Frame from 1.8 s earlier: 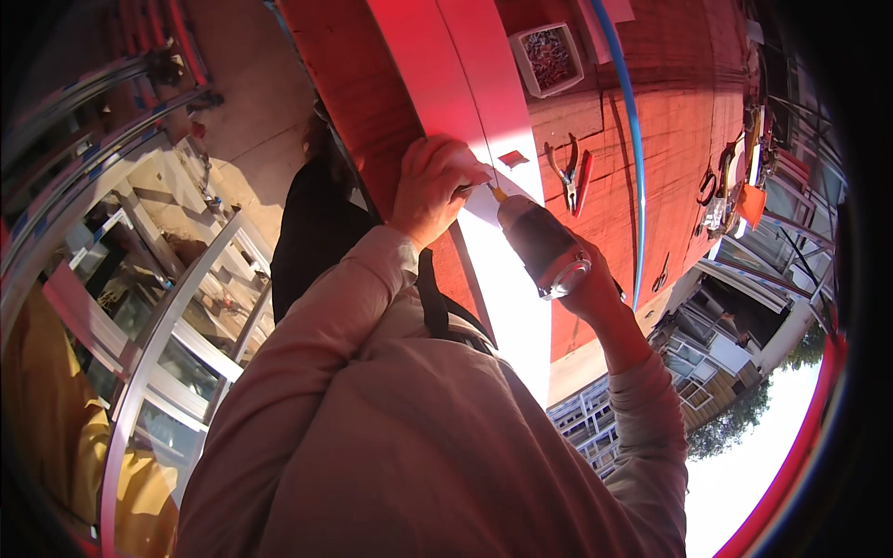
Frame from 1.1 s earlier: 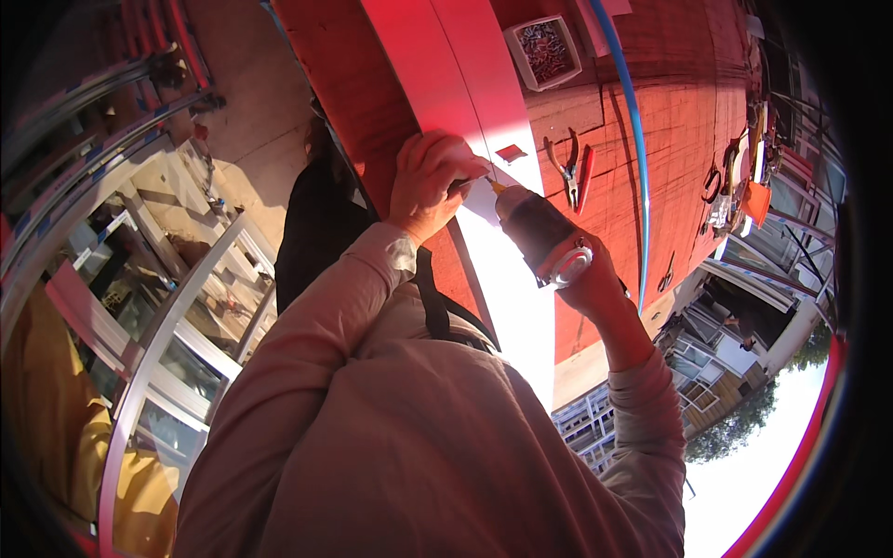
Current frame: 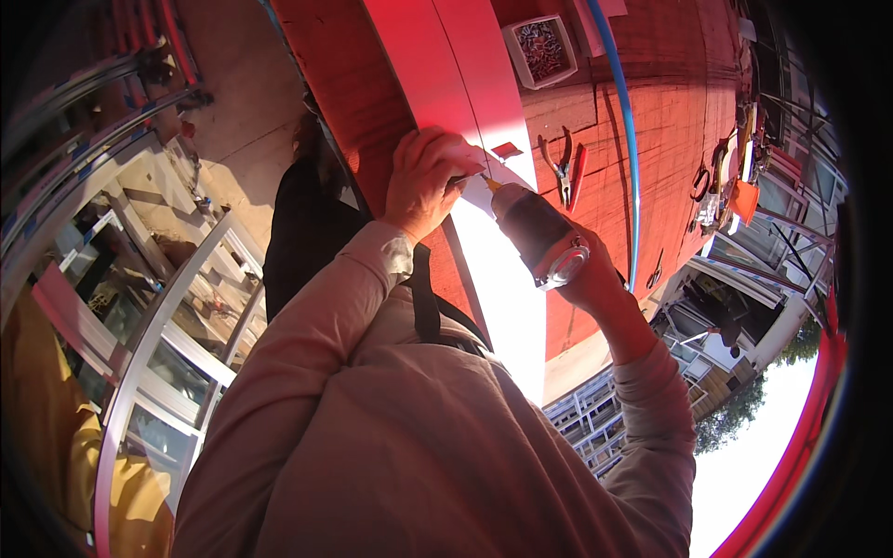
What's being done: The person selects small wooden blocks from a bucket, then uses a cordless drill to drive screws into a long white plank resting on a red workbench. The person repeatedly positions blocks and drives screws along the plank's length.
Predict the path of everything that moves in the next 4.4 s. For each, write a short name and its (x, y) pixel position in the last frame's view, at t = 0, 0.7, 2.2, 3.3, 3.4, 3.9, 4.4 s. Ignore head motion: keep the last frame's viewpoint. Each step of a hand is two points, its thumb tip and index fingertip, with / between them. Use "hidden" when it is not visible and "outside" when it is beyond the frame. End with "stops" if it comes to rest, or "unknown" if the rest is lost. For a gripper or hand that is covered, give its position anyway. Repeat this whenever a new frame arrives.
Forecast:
black and red cordless drill: (537, 233) (533, 236) (531, 233) (529, 230) (529, 224) (518, 219) (517, 223)
left hand: (460, 182)/(468, 168) (459, 181)/(469, 168) (459, 183)/(460, 170) (461, 182)/(463, 170) (460, 182)/(461, 169) (455, 175)/(466, 163) (438, 177)/(446, 169)
right hand: (529, 264)/(536, 214) (525, 265)/(533, 210) (526, 259)/(532, 208) (524, 251)/(530, 202) (524, 250)/(529, 202) (520, 245)/(524, 212) (518, 244)/(521, 216)

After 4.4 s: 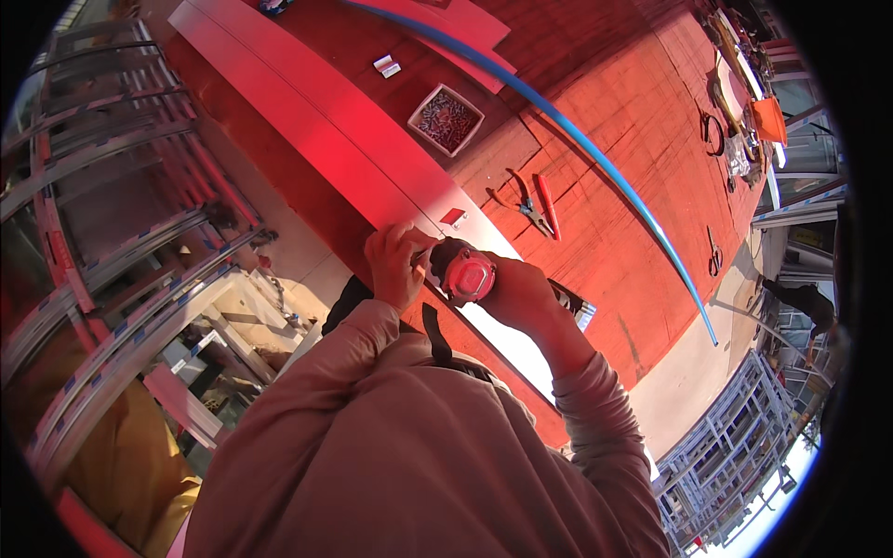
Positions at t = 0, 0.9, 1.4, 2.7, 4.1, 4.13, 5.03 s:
black and red cordless drill: (465, 272) (520, 311) (514, 342) (419, 388) (415, 377) (414, 378) (424, 359)
left hand: (421, 256)/(419, 249) (420, 130)/(421, 122) (456, 192)/(455, 190) (413, 256)/(446, 234) (416, 261)/(439, 238) (416, 261)/(439, 238) (414, 247)/(444, 194)
right hand: (467, 289)/(471, 265) (511, 342)/(518, 320) (499, 361)/(514, 341) (378, 380)/(398, 374) (378, 373)/(401, 369) (377, 373)/(399, 369) (388, 359)/(415, 354)

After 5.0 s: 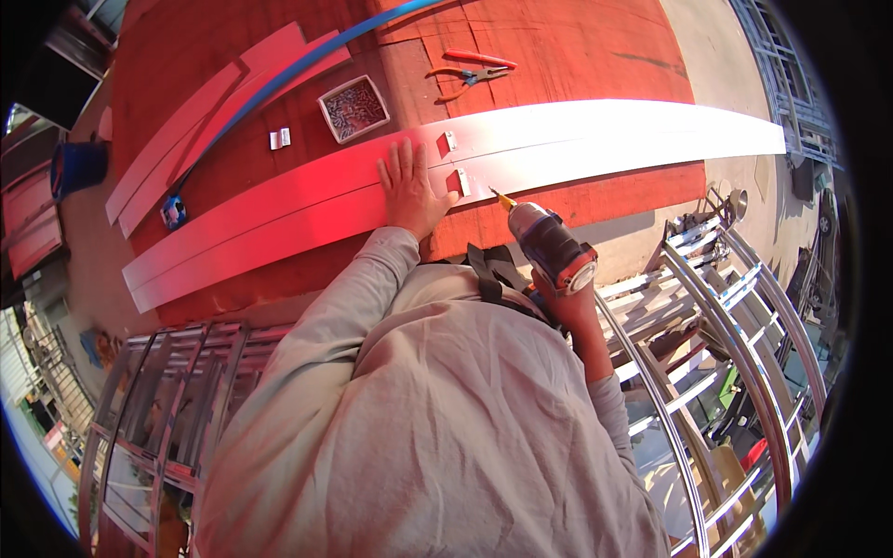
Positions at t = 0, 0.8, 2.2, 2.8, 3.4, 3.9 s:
black and red cordless drill: (551, 247) (522, 225) (513, 227) (507, 223) (538, 216) (540, 242)
small metal screw: (493, 190) (469, 191) hidden hidden hidden hidden
right hand: (531, 277)/(542, 251) (514, 253)/(522, 234) (508, 251)/(518, 211) (509, 245)/(511, 203) (533, 248)/(540, 227) (528, 278)/(533, 249)

